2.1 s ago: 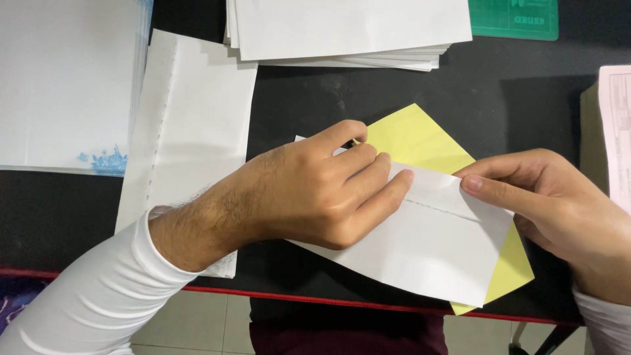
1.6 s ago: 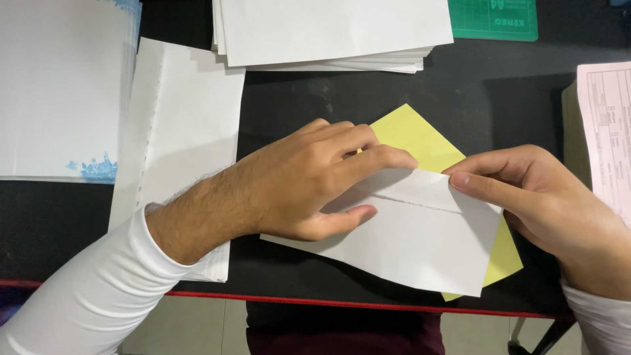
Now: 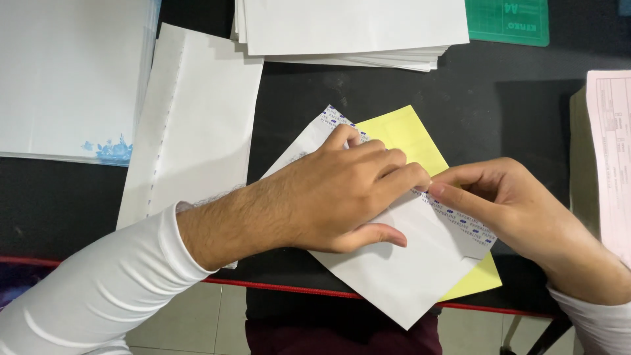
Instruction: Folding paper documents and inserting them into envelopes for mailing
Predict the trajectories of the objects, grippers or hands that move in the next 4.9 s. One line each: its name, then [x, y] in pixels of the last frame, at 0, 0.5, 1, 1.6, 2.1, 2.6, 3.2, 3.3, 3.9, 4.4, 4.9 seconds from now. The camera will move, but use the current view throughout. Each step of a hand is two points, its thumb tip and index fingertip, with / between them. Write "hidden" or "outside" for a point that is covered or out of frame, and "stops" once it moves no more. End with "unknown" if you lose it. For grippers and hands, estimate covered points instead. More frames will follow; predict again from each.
white envelope: [375, 222] [376, 216] [332, 216] [338, 235] [348, 221] [351, 218] [351, 209] [350, 211] [354, 212] [359, 217] [366, 143]
folded yellow paper: [429, 168] [446, 159] [454, 195] [436, 202] [421, 182] [423, 189] [412, 206] [405, 198] [399, 201] [394, 178] [388, 147]
left hand: [402, 247]/[415, 182] [366, 217]/[402, 224] [354, 219]/[381, 226] [383, 250]/[374, 246] [385, 240]/[380, 230] [388, 234]/[382, 227] [395, 239]/[392, 228] [396, 236]/[392, 227] [400, 240]/[401, 224] [407, 237]/[401, 230] [402, 167]/[383, 155]
right hand: [432, 189]/[415, 209] [456, 174]/[438, 165] [464, 179]/[445, 169] [430, 185]/[412, 145] [432, 189]/[423, 132] [426, 185]/[417, 147] [414, 194]/[423, 160] [415, 198]/[420, 155] [407, 201]/[402, 163] [403, 221]/[389, 197] [490, 191]/[477, 106]

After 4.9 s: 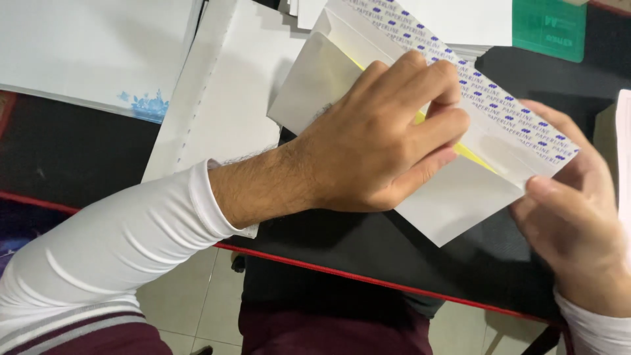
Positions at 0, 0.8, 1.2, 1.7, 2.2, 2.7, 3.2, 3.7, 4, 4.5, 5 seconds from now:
white envelope: [409, 128] [417, 160] [207, 110] [191, 125] [195, 123] [210, 117] [223, 113] [224, 114] [213, 120] [217, 124] [207, 126]
left hand: [454, 150]/[439, 134] [413, 131]/[428, 115] [110, 104]/[145, 53] [257, 254]/[132, 128] [222, 246]/[145, 158] [198, 223]/[152, 171] [198, 216]/[156, 172] [189, 220]/[165, 175] [210, 236]/[182, 185] [233, 235]/[198, 191] [242, 227]/[156, 156]
right hand: [533, 184]/[521, 105] [554, 149]/[561, 104] [511, 144]/[513, 102] [405, 184]/[384, 132] [281, 111]/[273, 54] [249, 22]/outside [287, 62]/[227, 9] [287, 52]/[218, 6] [266, 64]/[204, 5] [212, 160]/[167, 77] [309, 94]/[191, 31]

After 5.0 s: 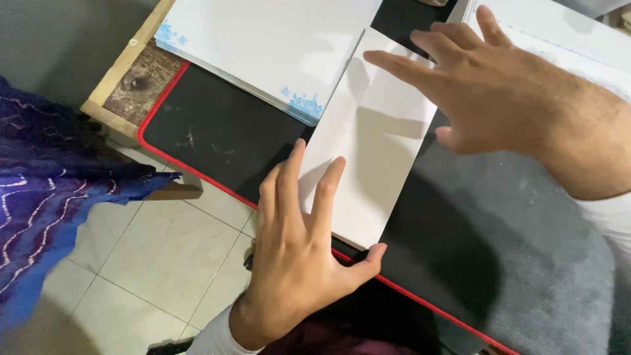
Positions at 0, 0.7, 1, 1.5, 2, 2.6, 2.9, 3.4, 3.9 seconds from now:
white envelope: [562, 44] [562, 44] [562, 44] [562, 44] [562, 44] [574, 66] [561, 135] [498, 223] [495, 239]
left hand: [377, 242]/[340, 160] [381, 239]/[360, 184] [377, 238]/[362, 185] [384, 240]/[360, 184] [400, 226]/[361, 168] [414, 226]/[379, 162] outside/[542, 229] [475, 261]/[488, 206] [505, 302]/[510, 218]
right hand: [446, 133]/[374, 55] [366, 161]/[336, 107] [357, 143]/[351, 88] [528, 123]/[560, 67] [591, 120]/[579, 118] [628, 113]/[591, 111] [596, 213]/[598, 189] [528, 275]/[565, 212] [527, 283]/[534, 199]

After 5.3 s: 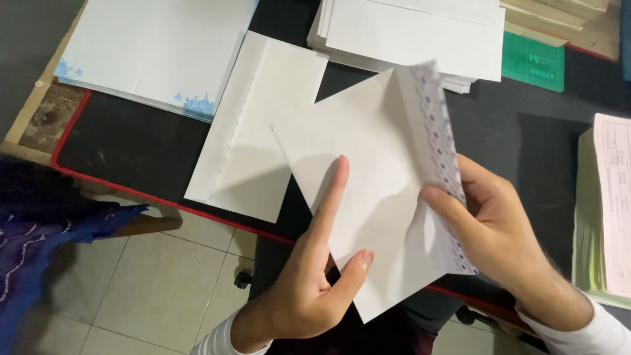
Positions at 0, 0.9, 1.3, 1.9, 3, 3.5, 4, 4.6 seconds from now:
white envelope: [367, 195] [383, 224] [372, 176] [385, 207] [404, 36] [395, 22] [405, 16] [411, 56]
pink printed form: [615, 202] [615, 202] [615, 202] [615, 202] hidden hidden [629, 166] [447, 180]
left hand: [361, 254]/[342, 168] [395, 256]/[395, 212] [395, 188]/[373, 194] [367, 257]/[395, 158] [388, 72]/[398, 37] [384, 63]/[399, 34] [404, 70]/[440, 23] [366, 212]/[370, 209]
right hand: [428, 191]/[415, 172] [407, 198]/[391, 214] [451, 218]/[431, 197] [437, 202]/[420, 179] unknown

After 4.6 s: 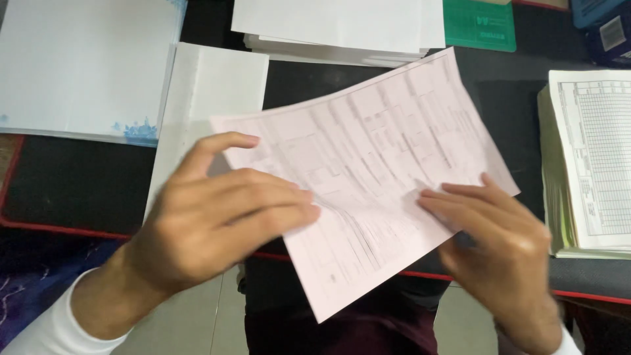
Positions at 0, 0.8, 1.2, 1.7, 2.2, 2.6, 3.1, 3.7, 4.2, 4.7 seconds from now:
pink printed form: [370, 177] [363, 186] [379, 191] [367, 218] [343, 266] [264, 280] [236, 288] [262, 239] [263, 228] [263, 229]
left hand: [301, 221]/[308, 216] [239, 161]/[239, 135] [271, 182]/[274, 138] [253, 183]/[267, 142] [262, 210]/[279, 177] [264, 207]/[282, 171] [275, 239]/[278, 178] [279, 217]/[283, 199] [287, 215]/[290, 191] [285, 215]/[290, 195]
right hand: [432, 223]/[425, 202] [504, 198]/[549, 129] [508, 221]/[509, 171] [482, 215]/[540, 141] [462, 253]/[453, 245] [371, 203]/[377, 201] [317, 193]/[309, 154] [319, 197]/[313, 194] [319, 201]/[321, 204] [318, 201]/[322, 206]

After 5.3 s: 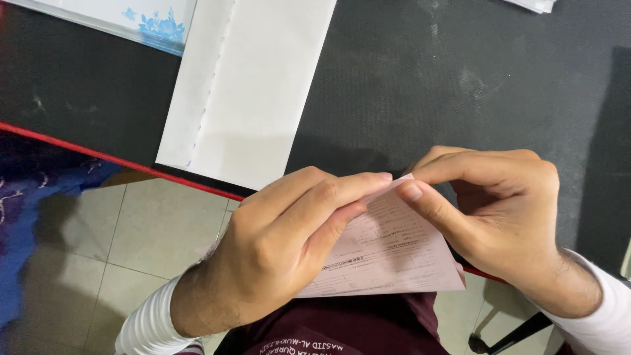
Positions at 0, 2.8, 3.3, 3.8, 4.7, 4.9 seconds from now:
pink printed form: [380, 247] [479, 256] [480, 289] [458, 244] [433, 160] [436, 162]
left hand: [364, 206]/[385, 175] [354, 213]/[387, 179] [357, 229]/[398, 207] [354, 177]/[393, 163] [367, 92]/[365, 104] [359, 105]/[347, 122]

